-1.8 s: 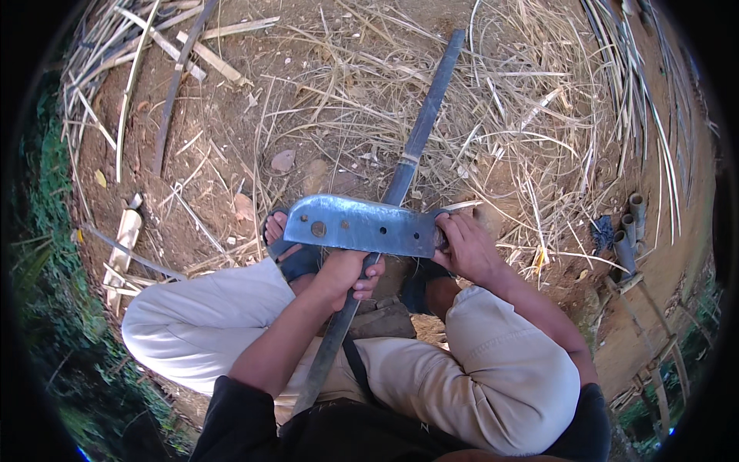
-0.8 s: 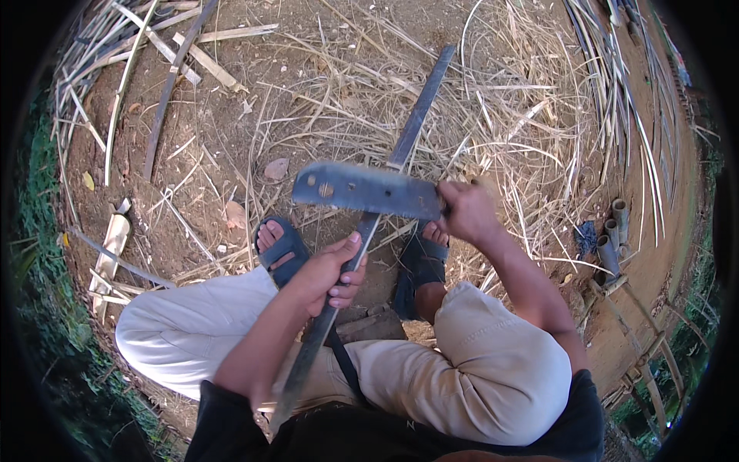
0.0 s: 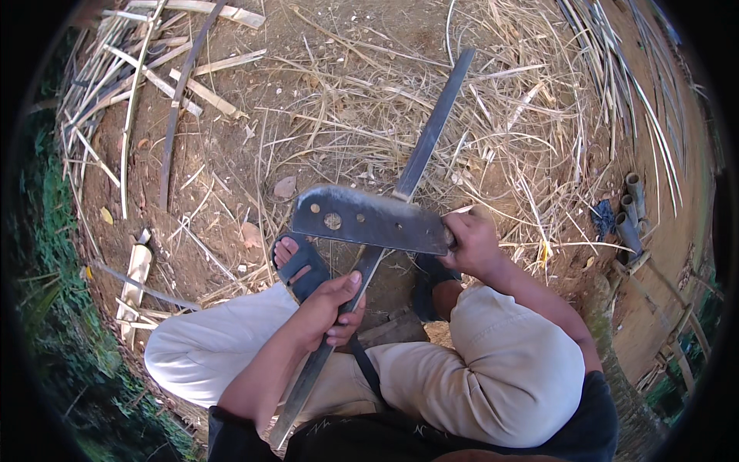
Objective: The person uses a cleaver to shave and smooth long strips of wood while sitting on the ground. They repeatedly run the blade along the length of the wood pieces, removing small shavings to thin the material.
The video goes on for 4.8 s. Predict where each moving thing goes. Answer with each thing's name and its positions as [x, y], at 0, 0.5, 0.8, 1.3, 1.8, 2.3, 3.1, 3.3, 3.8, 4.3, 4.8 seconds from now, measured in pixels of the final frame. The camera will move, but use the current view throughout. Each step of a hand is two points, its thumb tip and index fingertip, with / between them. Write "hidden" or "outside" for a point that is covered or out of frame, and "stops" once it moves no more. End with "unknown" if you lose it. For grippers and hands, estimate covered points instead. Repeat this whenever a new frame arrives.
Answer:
cleaver with wooden handle: [385, 224] [438, 169] [418, 198] [485, 142] [470, 134] [484, 120] [402, 209] [467, 127] [466, 121] [454, 138] [407, 210]
dark bamboo strip: [373, 252] [399, 244] [398, 248] [401, 251] [398, 252] [395, 248] [389, 250] [391, 251] [390, 249] [397, 247] [385, 256]
left hand: [356, 276]/[360, 306] [364, 297]/[370, 321] [366, 301]/[372, 325] [367, 304]/[372, 327] [365, 302]/[371, 326] [360, 300]/[366, 329] [355, 306]/[357, 342] [355, 303]/[356, 340] [357, 306]/[356, 341] [359, 301]/[375, 328] [352, 311]/[365, 334]
right hand: [440, 246]/[446, 229] [466, 211]/[472, 202] [467, 221]/[472, 211] [490, 183]/[493, 184] [482, 168]/[489, 168] [492, 152]/[498, 155] [451, 207]/[457, 193] [476, 161]/[482, 162] [476, 158]/[482, 158] [463, 174]/[471, 173] [449, 228]/[455, 217]

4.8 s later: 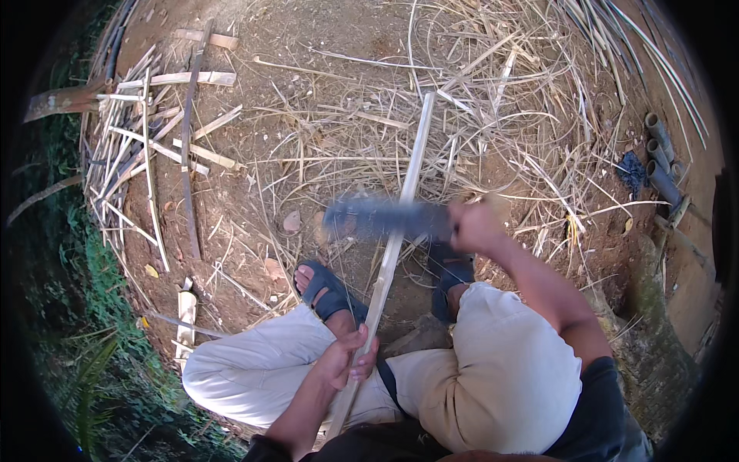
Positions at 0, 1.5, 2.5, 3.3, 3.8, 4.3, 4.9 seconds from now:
cleaver with wooden handle: [400, 219] [446, 130] [455, 129] [462, 139] stops
dark bamboo strip: [388, 268] [390, 272] [317, 236] [86, 149] [187, 23] [500, 36] hidden
left hand: [362, 324]/[376, 345] [367, 323]/[373, 349] [299, 302]/[316, 344] [61, 132]/[90, 131] [164, 89]/[194, 76] [180, 107]/[202, 105] [131, 111]/[165, 119]
right hand: [457, 227]/[461, 215] [471, 165]/[478, 163] [469, 169]/[483, 170] [272, 299]/[287, 249] [362, 111]/[391, 92] [535, 237]/[550, 229] [621, 84]/[630, 71]

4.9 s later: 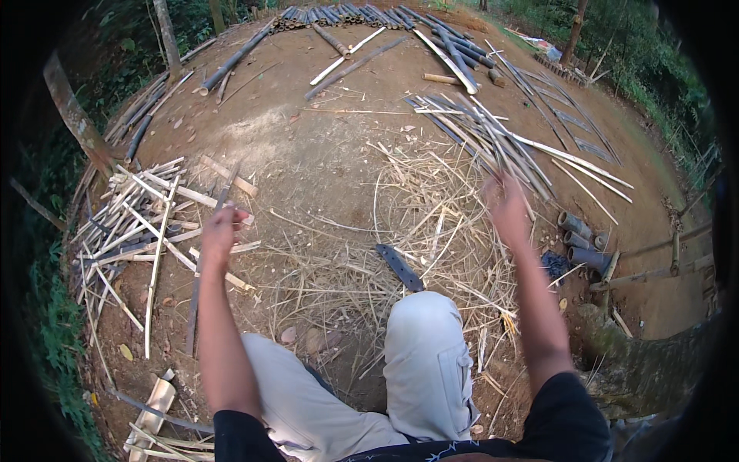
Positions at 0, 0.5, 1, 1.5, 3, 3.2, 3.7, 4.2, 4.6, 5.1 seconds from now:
cleaver with wooden handle: [402, 270] [402, 270] [402, 270] [402, 270] [402, 270] [402, 270] [411, 273] [439, 236] [615, 216] [398, 268]
brown bamboo strip with pale inner side: [201, 263] [201, 263] [212, 250] [220, 252] [296, 303] [278, 267] [269, 277] [260, 223] [351, 198] [286, 27]
left hand: [224, 203]/[239, 222] [197, 338]/[188, 338] [200, 340]/[183, 338] [214, 331]/[215, 348] outside/[238, 374] [98, 372]/[163, 379] [34, 309]/[84, 367] [61, 170]/[92, 213] outside/[213, 17] [177, 109]/[245, 155]
right hand: [484, 202]/[495, 192] [431, 350]/[460, 312] [418, 337]/[457, 300] [422, 348]/[454, 312] [319, 272]/[308, 281] [304, 255]/[287, 265] [433, 309]/[440, 292] [449, 261]/[453, 267] [514, 260]/[530, 213] [392, 292]/[393, 293]

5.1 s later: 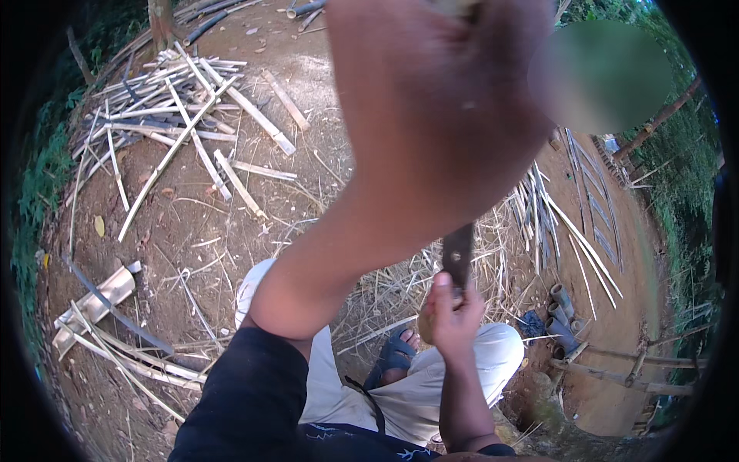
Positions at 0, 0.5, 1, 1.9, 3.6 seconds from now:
cleaver with wooden handle: [456, 263] [452, 258] [456, 259] [478, 235] [396, 242]
brown bamboo strip with pale inner side: [464, 12] [458, 62] [495, 100] [466, 95] [416, 126]
left hand: [504, 32]/[500, 108] [502, 31]/[505, 101] [514, 44]/[519, 109] [486, 31]/[481, 98] [257, 3]/[276, 31]
right hand: [448, 282]/[444, 283] [439, 254]/[433, 270] [448, 264]/[443, 277] [460, 259]/[454, 270] [395, 265]/[397, 276]

